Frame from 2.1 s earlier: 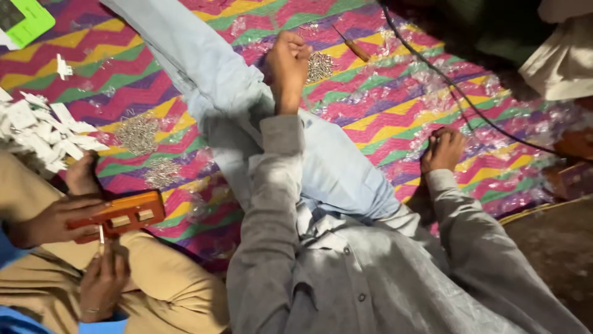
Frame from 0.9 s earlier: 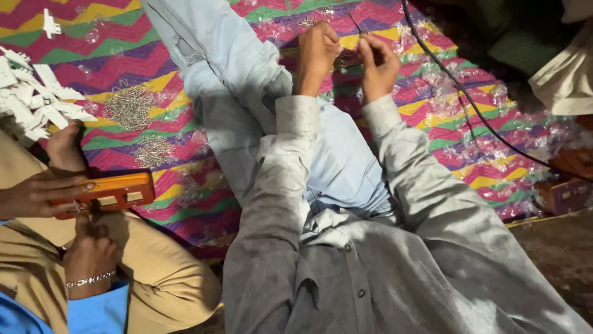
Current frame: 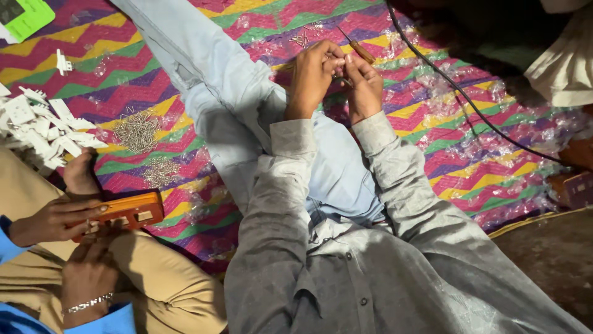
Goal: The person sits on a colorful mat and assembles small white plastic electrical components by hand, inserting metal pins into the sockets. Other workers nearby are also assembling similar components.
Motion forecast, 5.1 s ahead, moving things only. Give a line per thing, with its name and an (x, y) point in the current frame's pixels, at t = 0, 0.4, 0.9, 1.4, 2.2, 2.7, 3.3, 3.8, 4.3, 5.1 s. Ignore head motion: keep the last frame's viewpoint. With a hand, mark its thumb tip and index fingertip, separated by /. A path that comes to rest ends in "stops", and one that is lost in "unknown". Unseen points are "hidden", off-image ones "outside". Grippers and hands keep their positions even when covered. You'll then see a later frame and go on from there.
small metal pin: (345, 60) (338, 63) (338, 63) (344, 59) (350, 51) (349, 49) (346, 46) (343, 46) hidden hidden
left hand: (340, 58)/(339, 55) (337, 59)/(338, 57) (337, 61)/(335, 60) (342, 57)/(339, 57) (343, 55)/(340, 56) (344, 50)/(342, 49) (344, 48)/(340, 43) (339, 42)/(333, 41) (341, 35)/(336, 52) (341, 36)/(338, 48)
right hand: (349, 60)/(344, 58) (345, 61)/(344, 56) (344, 59)/(344, 54) (349, 54)/(344, 54) (355, 55)/(350, 52) (353, 50)/(351, 47) (347, 52)/(348, 43) (345, 51)/(344, 44) (347, 51)/(345, 47) (346, 50)/(344, 50)

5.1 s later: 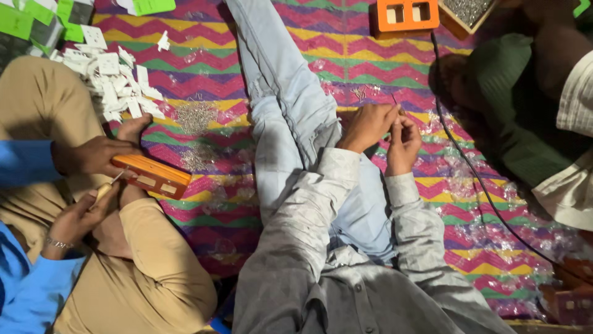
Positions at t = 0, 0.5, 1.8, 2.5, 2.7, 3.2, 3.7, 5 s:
left hand: (398, 108)/(390, 116) (399, 108)/(391, 117) (344, 82)/(355, 92) (345, 83)/(358, 95) (347, 83)/(359, 97) (384, 104)/(380, 103) (389, 110)/(390, 107) (389, 117)/(389, 115)
right hand: (397, 120)/(395, 119) (400, 119)/(398, 120) (373, 83)/(375, 84) (380, 125)/(384, 120) (381, 124)/(385, 122) (394, 114)/(394, 111) (405, 117)/(400, 118) (396, 123)/(393, 121)

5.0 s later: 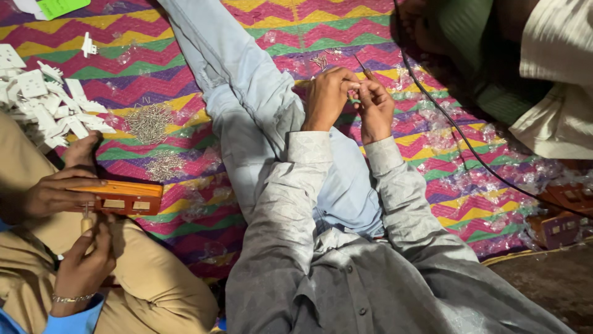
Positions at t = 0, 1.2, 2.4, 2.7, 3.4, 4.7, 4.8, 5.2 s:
small metal pin: (357, 86) (362, 78) (358, 77) (363, 77) (359, 79) (359, 75) (358, 76) (365, 76)
right hand: (364, 86)/(360, 84) (364, 84)/(363, 83) (360, 84)/(359, 82) (368, 81)/(361, 82) (359, 87)/(361, 79) (360, 83)/(365, 76) (360, 84)/(365, 76) (366, 84)/(370, 76)

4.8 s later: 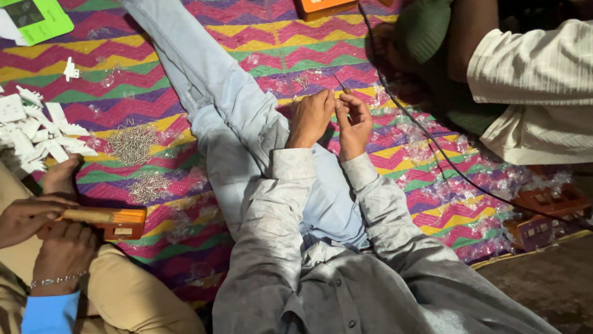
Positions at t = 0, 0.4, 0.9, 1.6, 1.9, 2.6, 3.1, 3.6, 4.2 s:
small metal pin: hidden hidden hidden hidden hidden hidden (337, 96) (333, 103) (333, 108)
left hand: (333, 92)/(328, 102) (339, 96)/(333, 98) (337, 92)/(334, 102) (287, 76)/(296, 84) (287, 75)/(297, 83) (287, 77)/(297, 86) (327, 87)/(323, 87) (336, 101)/(337, 98) (329, 101)/(326, 96)
right hand: (338, 104)/(343, 97) (344, 103)/(348, 96) (343, 103)/(346, 95) (312, 71)/(311, 67) (326, 66)/(324, 61) (329, 104)/(330, 99) (341, 98)/(337, 97) (341, 104)/(336, 106) (341, 105)/(334, 110)

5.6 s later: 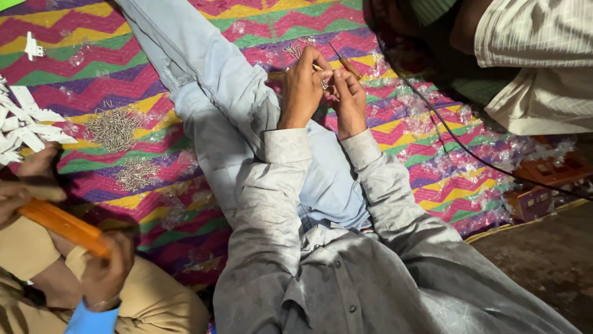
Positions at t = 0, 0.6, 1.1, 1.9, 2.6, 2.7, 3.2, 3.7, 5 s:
left hand: (324, 68)/(318, 63) (327, 69)/(318, 65) (327, 61)/(315, 59) (331, 64)/(326, 73) stops
right hand: (339, 73)/(332, 79) (334, 74)/(334, 74) (330, 76)/(330, 77) (337, 73)/(336, 73) (333, 75)/(335, 72) (333, 77)/(335, 71) (336, 76)/(339, 68) (337, 76)/(342, 67) (336, 75)/(337, 69)

